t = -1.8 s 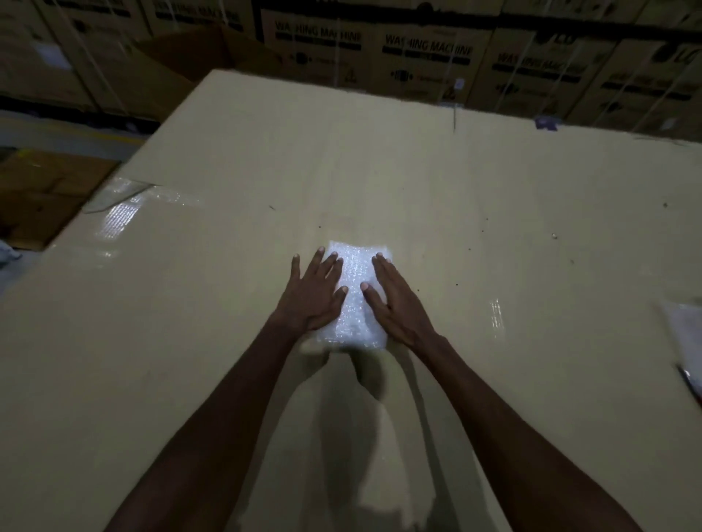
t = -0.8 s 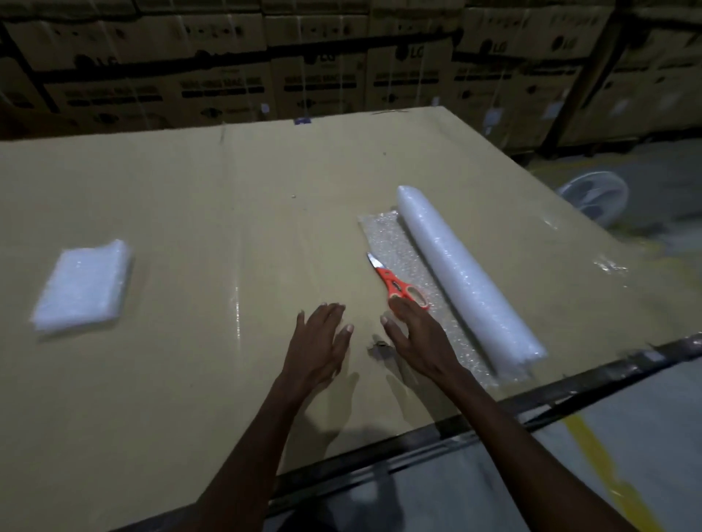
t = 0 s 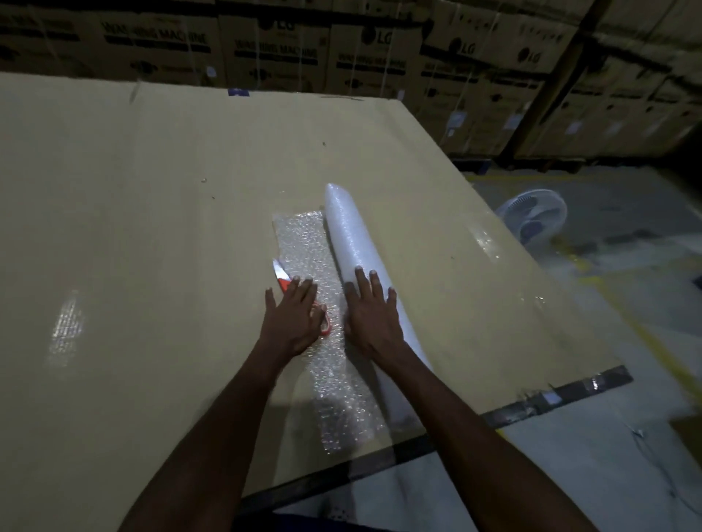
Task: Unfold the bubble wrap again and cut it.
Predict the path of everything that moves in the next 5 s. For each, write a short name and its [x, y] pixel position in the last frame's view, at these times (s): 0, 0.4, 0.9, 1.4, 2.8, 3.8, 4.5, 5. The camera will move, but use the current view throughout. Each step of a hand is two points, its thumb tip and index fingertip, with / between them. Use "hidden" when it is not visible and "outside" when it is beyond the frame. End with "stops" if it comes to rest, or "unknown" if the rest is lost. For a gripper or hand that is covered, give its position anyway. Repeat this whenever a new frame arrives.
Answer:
orange-handled scissors: [286, 285] [279, 293] [206, 287] [207, 301] [207, 301] [207, 301] [142, 304] [192, 310]
bubble wrap roll with loose end: [373, 291] [368, 294] [350, 299] [368, 293] [404, 293] stops
left hand: [321, 305]/[313, 284] [320, 318]/[304, 285] [250, 322]/[252, 288] [304, 331]/[287, 298] [306, 335]/[282, 298] [234, 319]/[211, 310] [139, 332]/[144, 303] [191, 333]/[194, 307]
right hand: [354, 318]/[353, 287] [358, 320]/[353, 276] [339, 300]/[347, 263] [359, 316]/[366, 275] [396, 327]/[406, 293] [292, 312]/[307, 284] [172, 316]/[210, 314] [232, 316]/[243, 311]

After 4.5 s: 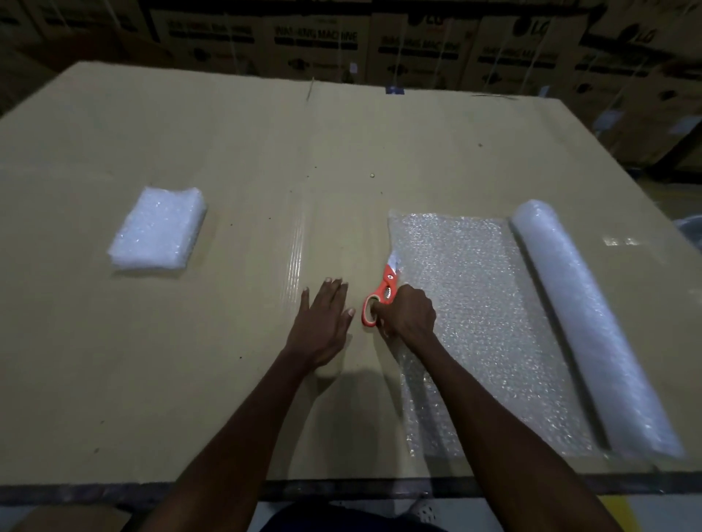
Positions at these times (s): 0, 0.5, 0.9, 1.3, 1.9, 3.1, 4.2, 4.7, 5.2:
orange-handled scissors: [385, 290] [458, 307] [610, 453] outside outside outside outside outside outside
left hand: [349, 309]/[343, 283] [392, 319]/[385, 294] [464, 383]/[443, 342] [477, 404]/[450, 359] [477, 406]/[448, 359] [473, 394]/[444, 348] stops
right hand: [370, 300]/[395, 303] [440, 311]/[441, 308] [529, 408]/[515, 411] outside outside outside [554, 516]/outside [552, 496]/[541, 520] [554, 485]/[552, 517]

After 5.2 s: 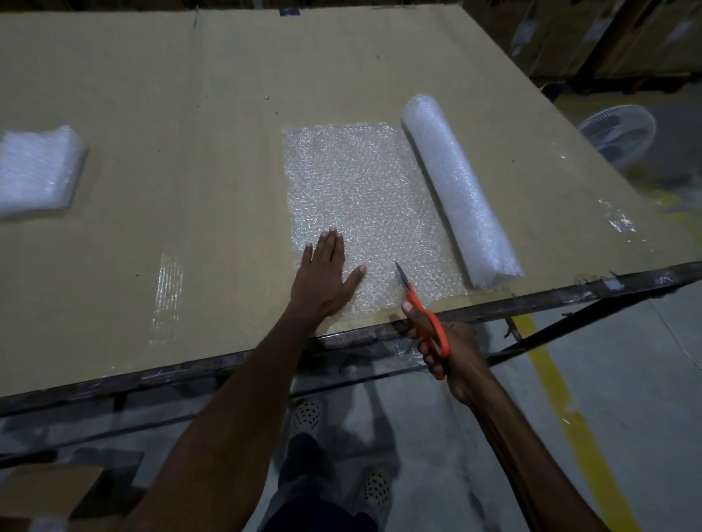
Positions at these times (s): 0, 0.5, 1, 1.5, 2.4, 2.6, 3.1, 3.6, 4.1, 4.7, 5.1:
orange-handled scissors: [417, 307] [415, 306] [414, 303] [412, 294] [408, 279] [406, 279] [403, 279] [403, 282] [402, 274] [398, 267] [396, 260]
left hand: [361, 267]/[337, 236] [360, 267]/[336, 236] [361, 268]/[336, 236] [361, 269]/[336, 238] [359, 256]/[334, 231] [362, 229]/[338, 203] [360, 232]/[336, 201] [357, 234]/[335, 205] stops
right hand: [404, 305]/[411, 335] [399, 305]/[404, 331] [396, 301]/[405, 328] [394, 288]/[403, 320] [393, 272]/[401, 302] [392, 276]/[401, 305] [390, 281]/[395, 310] [388, 284]/[393, 311] [386, 273]/[393, 300] [382, 263]/[390, 291] [380, 256]/[389, 284]

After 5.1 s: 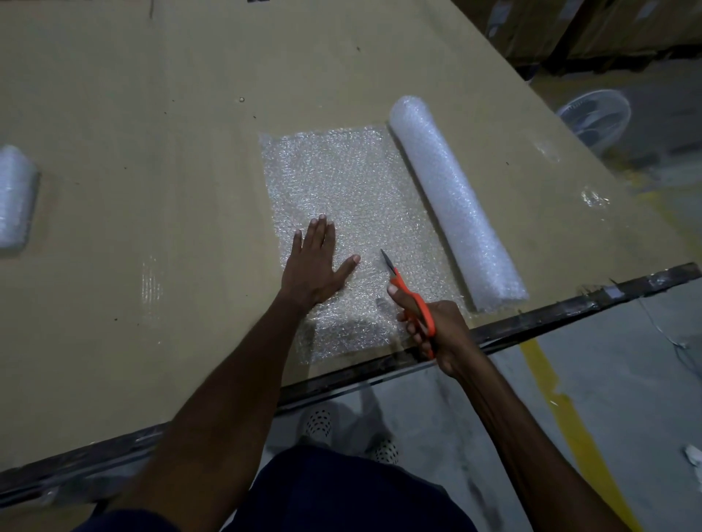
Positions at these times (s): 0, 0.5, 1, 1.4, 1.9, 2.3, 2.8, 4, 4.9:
orange-handled scissors: [405, 292] [401, 284] [399, 280] [396, 273] [392, 264] [393, 265] [389, 257] [382, 239] [380, 229]
left hand: [354, 257]/[328, 223] [355, 258]/[327, 224] [354, 257]/[328, 223] [355, 257]/[328, 223] [355, 257]/[327, 222] [341, 226]/[324, 210] [339, 224]/[320, 199] stops
right hand: [388, 289]/[398, 317] [384, 284]/[394, 311] [381, 278]/[391, 306] [380, 271]/[388, 298] [374, 261]/[383, 289] [377, 263]/[385, 292] [374, 259]/[382, 284] [367, 236]/[375, 264] [363, 223]/[371, 255]

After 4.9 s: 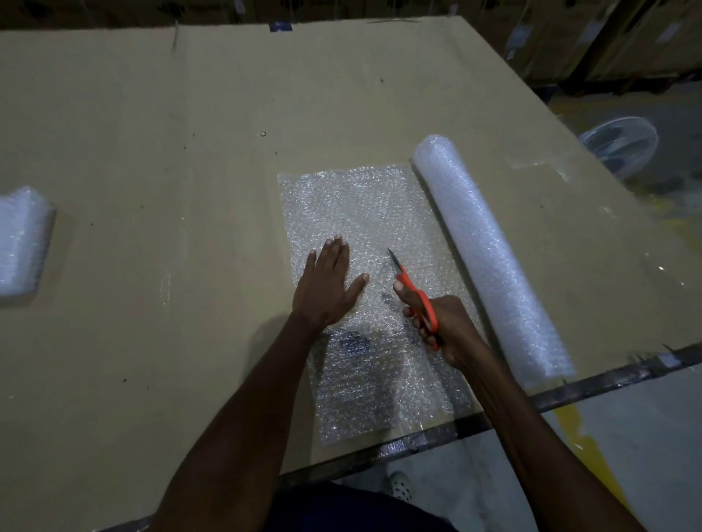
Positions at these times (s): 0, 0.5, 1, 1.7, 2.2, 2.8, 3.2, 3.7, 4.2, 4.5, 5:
orange-handled scissors: [412, 290] [413, 290] [409, 286] [408, 291] [405, 288] [400, 278] [399, 274] [396, 267] [396, 266] [396, 268] [390, 260]
left hand: [363, 275]/[343, 244] [354, 246]/[335, 229] [353, 242]/[330, 217] [350, 244]/[329, 216] [349, 246]/[327, 218] [349, 245]/[326, 217] [349, 244]/[327, 216] [349, 246]/[326, 220] [349, 241]/[319, 209] [345, 233]/[320, 207] [344, 234]/[319, 207]
right hand: [395, 283]/[402, 315] [400, 286]/[405, 319] [398, 287]/[402, 320] [396, 294]/[402, 325] [392, 291]/[398, 320] [386, 278]/[395, 310] [385, 274]/[393, 306] [383, 266]/[390, 299] [384, 265]/[390, 299] [384, 270]/[391, 300] [377, 258]/[384, 290]

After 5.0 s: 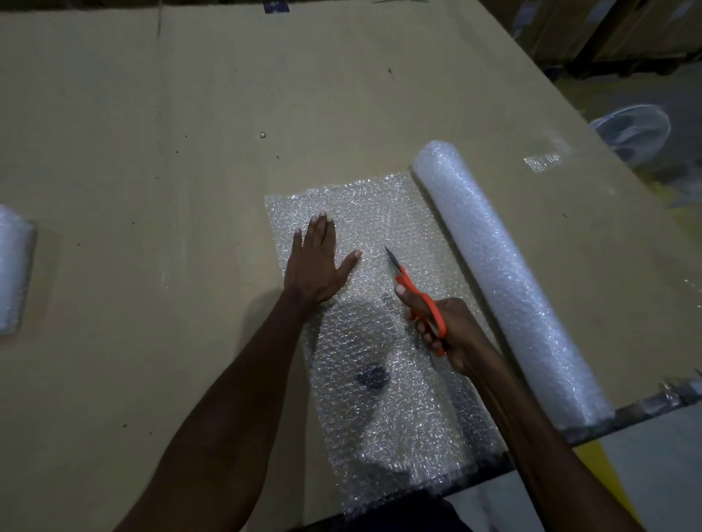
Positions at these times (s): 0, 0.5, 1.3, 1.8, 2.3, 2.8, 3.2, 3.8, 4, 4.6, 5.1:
orange-handled scissors: [411, 289] [409, 284] [402, 271] [398, 261] [395, 258] [392, 252] [393, 250] [390, 248] [389, 244] [383, 234] [382, 231]
left hand: [357, 253]/[328, 221] [356, 254]/[327, 221] [356, 255]/[327, 222] [357, 255]/[328, 221] [356, 255]/[327, 220] [356, 255]/[328, 222] [352, 244]/[325, 221] [342, 230]/[318, 204] stops
right hand: [398, 289]/[405, 320] [394, 285]/[401, 314] [387, 269]/[394, 299] [381, 259]/[388, 288] [380, 259]/[388, 285] [377, 253]/[385, 279] [379, 250]/[387, 278] [376, 251]/[384, 278] [375, 248]/[385, 273] [369, 237]/[378, 264] [368, 234]/[377, 261]

